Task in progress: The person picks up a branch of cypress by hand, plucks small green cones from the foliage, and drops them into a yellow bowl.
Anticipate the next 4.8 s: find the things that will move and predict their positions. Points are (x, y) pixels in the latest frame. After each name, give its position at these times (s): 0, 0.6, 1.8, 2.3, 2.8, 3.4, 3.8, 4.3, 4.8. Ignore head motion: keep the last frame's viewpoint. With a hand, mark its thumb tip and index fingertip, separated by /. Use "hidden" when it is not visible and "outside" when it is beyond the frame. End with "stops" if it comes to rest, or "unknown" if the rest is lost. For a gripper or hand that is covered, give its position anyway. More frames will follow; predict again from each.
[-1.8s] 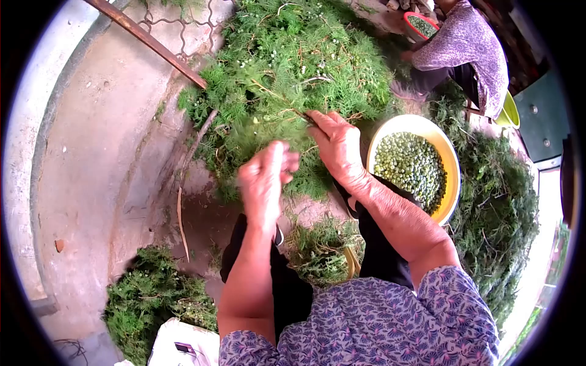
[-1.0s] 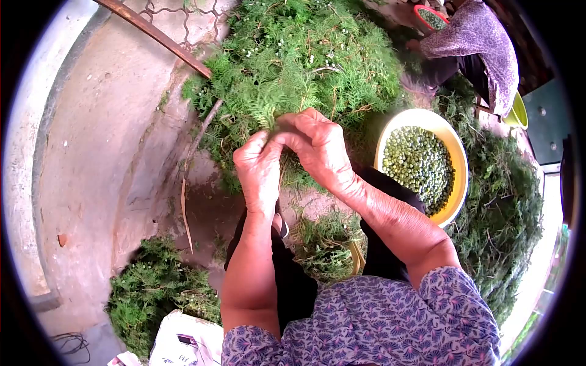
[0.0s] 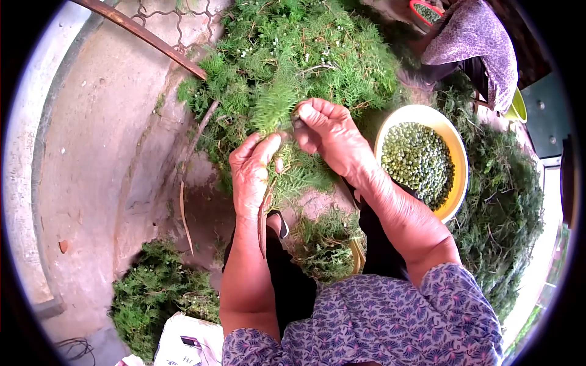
green cypress sprig: (279, 133) (281, 132) (271, 123) (277, 136) (285, 143) (263, 224) (289, 254) (304, 241) (311, 257)
left hand: (275, 136)/(278, 133) (281, 135)/(275, 151) (267, 139)/(261, 133) (268, 137)/(270, 139) (278, 134)/(277, 141) (209, 194)/(220, 161) (250, 243)/(300, 187) (319, 254)/(299, 236) (324, 260)/(310, 244)
right hand: (302, 103)/(295, 114) (284, 127)/(286, 125) (291, 142)/(292, 136) (299, 108)/(295, 113) (300, 119)/(296, 122) (449, 166)/(450, 150) (351, 269)/(349, 276) (354, 272)/(356, 266) (360, 273)/(363, 259)

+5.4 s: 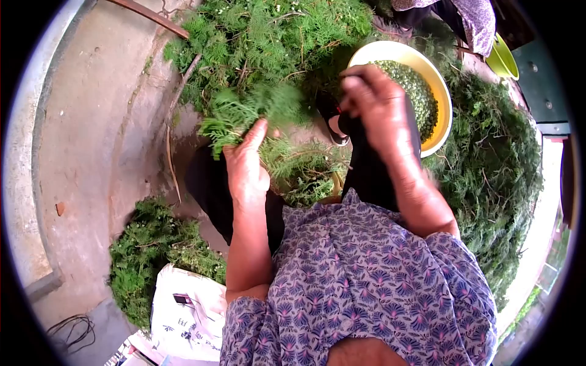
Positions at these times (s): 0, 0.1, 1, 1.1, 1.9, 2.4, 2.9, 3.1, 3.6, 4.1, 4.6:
forked cypress branch with cones: hidden hidden hidden hidden (283, 93) (254, 61) (250, 65) (265, 88) (272, 150) (267, 131) (266, 129)
left hand: (256, 122)/(254, 117) (244, 117)/(242, 112) (183, 103)/(185, 100) (181, 96)/(184, 93) (182, 65)/(187, 61) (210, 71)/(211, 67) (248, 76)/(232, 67) (261, 101)/(248, 90) (259, 145)/(264, 148) (268, 137)/(271, 128) (252, 127)/(262, 123)
right hand: (347, 84)/(345, 80) (390, 74)/(388, 60) (521, 144)/(517, 137) (498, 121)/(496, 115) (295, 84)/(292, 82) (267, 50)/(270, 49) (264, 113)/(273, 111) (278, 140)/(287, 134) (321, 120)/(318, 112) (286, 141)/(280, 112) (326, 82)/(312, 78)

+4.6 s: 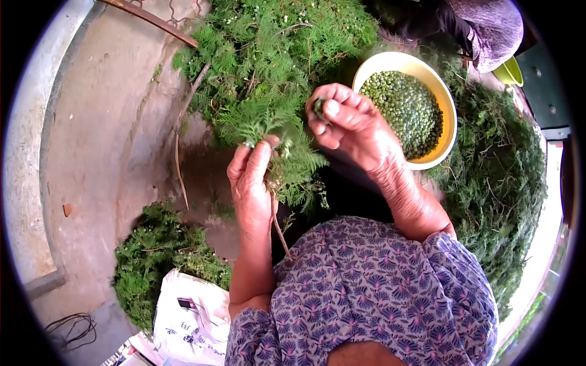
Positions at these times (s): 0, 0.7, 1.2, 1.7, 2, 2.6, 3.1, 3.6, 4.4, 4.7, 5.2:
forked cypress branch with cones: (275, 146) (277, 149) (274, 146) (285, 145) (287, 147) (288, 149) (264, 158) (259, 171) (261, 172) (264, 176) (257, 166)
left hand: (262, 145)/(270, 140) (286, 148)/(286, 144) (281, 149)/(280, 147) (297, 153)/(298, 152) (301, 155)/(301, 157) (301, 147)/(295, 153) (233, 146)/(242, 142) (186, 167)/(201, 157) (266, 183)/(258, 174) (261, 190)/(254, 185) (262, 185)/(256, 185)
right hand: (331, 104)/(318, 98) (296, 137)/(292, 127) (292, 154)/(292, 138) (314, 118)/(304, 116) (300, 149)/(291, 141) (292, 152)/(292, 134) (372, 88)/(362, 86) (390, 90)/(386, 80) (302, 164)/(296, 156) (300, 167)/(294, 160) (263, 160)/(265, 151)

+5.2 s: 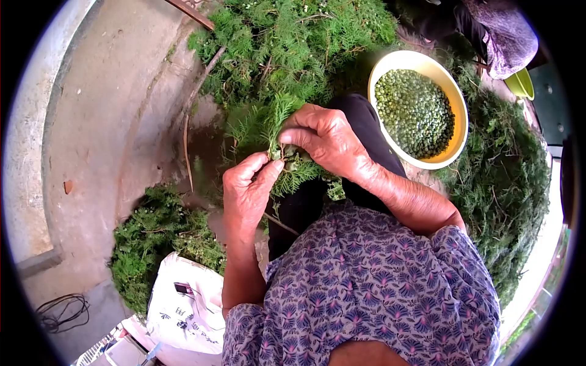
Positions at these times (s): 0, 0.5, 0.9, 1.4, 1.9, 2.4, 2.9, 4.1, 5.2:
forked cypress branch with cones: (277, 145) (289, 144) (281, 140) (282, 141) (277, 142) (274, 135) (268, 142) (241, 132) (220, 123)
left hand: (281, 165)/(274, 165) (278, 156)/(267, 170) (279, 157)/(277, 160) (283, 156)/(280, 149) (278, 156)/(277, 155) (272, 154)/(271, 149) (266, 149)/(261, 149) (218, 150)/(213, 147) (195, 140)/(202, 135)
right hand: (284, 139)/(286, 131) (329, 92)/(324, 89) (281, 155)/(288, 145) (292, 138)/(291, 130) (292, 124)/(291, 123) (290, 154)/(284, 139) (292, 136)/(286, 135) (427, 95)/(426, 81) (273, 134)/(263, 120)

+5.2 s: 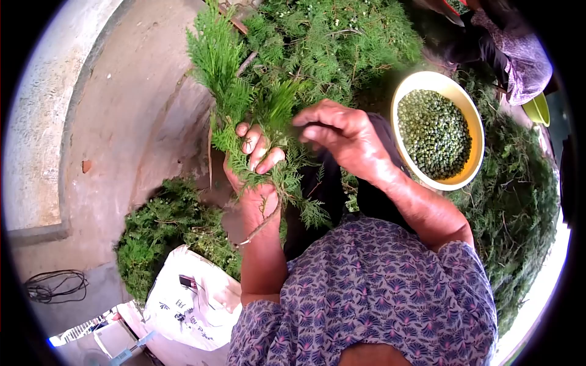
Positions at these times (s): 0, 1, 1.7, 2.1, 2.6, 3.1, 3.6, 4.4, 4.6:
forked cypress branch with cones: (256, 124) (260, 126) (271, 127) (265, 125) (261, 93) (297, 99) (529, 163) hidden hidden
left hand: (231, 136)/(239, 132) (253, 136)/(256, 138) (251, 138)/(254, 141) (257, 139)/(263, 142) (235, 105)/(249, 100) (262, 102)/(258, 101) (253, 108)/(243, 101) (318, 201)/(320, 184) (303, 130)/(298, 117)
right hand: (306, 139)/(299, 125) (299, 151)/(292, 140) (357, 109)/(351, 103) (470, 130)/(471, 122) (318, 177)/(317, 145) (372, 102)/(365, 117) (541, 195)/(543, 199) (422, 104)/(418, 92) (354, 102)/(350, 100)

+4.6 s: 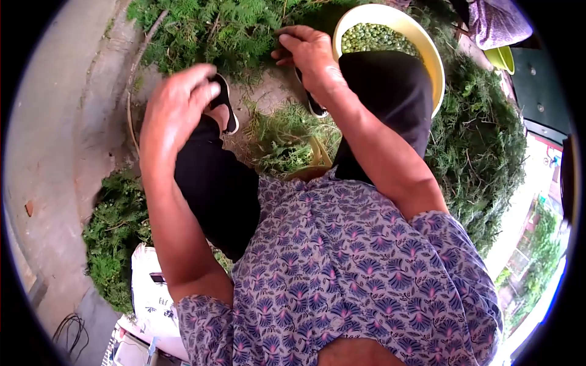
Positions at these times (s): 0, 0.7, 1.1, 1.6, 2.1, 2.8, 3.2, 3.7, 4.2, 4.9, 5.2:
thin-stemmed cypress branch: hidden hidden hidden hidden hidden (279, 7) (279, 7) (279, 7) (279, 7) outside outside
left hand: (215, 87)/(208, 70) (172, 70)/(171, 59) (161, 82)/(161, 72) (167, 79)/(166, 67) (163, 79)/(163, 65) (158, 84)/(155, 67) (164, 74)/(162, 60) (173, 68)/(174, 52) (189, 59)/(187, 41) (194, 27)/(195, 19) outside
right hand: (284, 38)/(278, 36) (313, 123)/(313, 123) (304, 120)/(306, 121) (294, 143)/(291, 142) (288, 135)/(286, 132) (244, 111)/(243, 110) (317, 21)/(318, 16) (315, 54)/(319, 44) (272, 39)/(271, 34) outside outside

